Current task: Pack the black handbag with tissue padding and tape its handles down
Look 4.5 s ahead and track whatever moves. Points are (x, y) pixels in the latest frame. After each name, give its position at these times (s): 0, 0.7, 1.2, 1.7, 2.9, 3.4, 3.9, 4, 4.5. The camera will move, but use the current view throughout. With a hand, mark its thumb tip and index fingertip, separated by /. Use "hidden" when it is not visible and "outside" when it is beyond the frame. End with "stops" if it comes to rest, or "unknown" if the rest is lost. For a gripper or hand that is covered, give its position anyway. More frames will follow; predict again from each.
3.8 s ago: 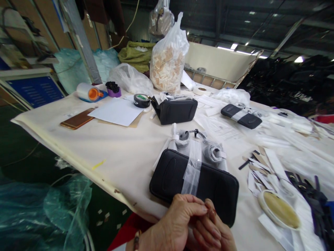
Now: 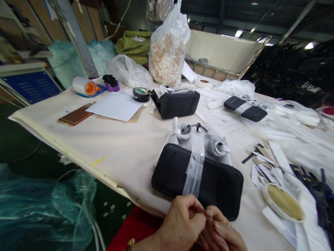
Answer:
small piece of clear tape: (206, 213) (199, 219) (208, 222) (205, 218) (194, 165) (191, 164) (190, 167) (189, 168) (192, 164)
left hand: (201, 220)/(205, 218) (191, 206)/(195, 215) (184, 207)/(191, 201) (200, 213)/(199, 215) (199, 177)/(194, 171) (193, 173)/(190, 170) (185, 174)/(190, 172) (185, 177)/(190, 178) (189, 175)/(194, 170)
right hand: (216, 222)/(208, 215) (213, 222)/(201, 215) (211, 224)/(205, 226) (217, 224)/(206, 226) (200, 155)/(199, 160) (193, 157)/(193, 157) stops

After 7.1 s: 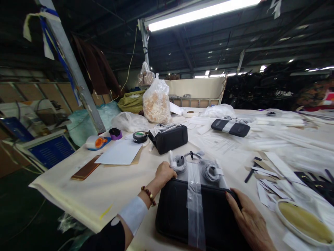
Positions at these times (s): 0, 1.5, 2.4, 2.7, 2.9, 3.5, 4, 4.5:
black handbag with wrapped handles: (197, 204) (193, 194) stops
left hand: (176, 171)/(172, 171) (186, 164)/(183, 160) (181, 161)/(176, 155) (215, 176)/(218, 177) (220, 177)/(215, 176) (217, 175)/(211, 174) (217, 171)/(209, 173) (215, 175)/(211, 175)
right hand: (229, 196)/(227, 191) (174, 151)/(177, 152) (214, 153)/(214, 152) (218, 159)/(215, 164) (211, 160)/(213, 164) (209, 159)/(215, 163) (207, 158)/(213, 163) (208, 154)/(210, 160)

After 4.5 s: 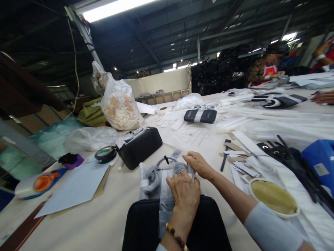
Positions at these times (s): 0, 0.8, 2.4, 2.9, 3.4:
black handbag with wrapped handles: (172, 212) (172, 214) hidden hidden (169, 204)
left hand: (191, 177)/(187, 178) (194, 200)/(190, 187) unknown
right hand: (181, 155)/(184, 161) (236, 195)/(225, 196) unknown

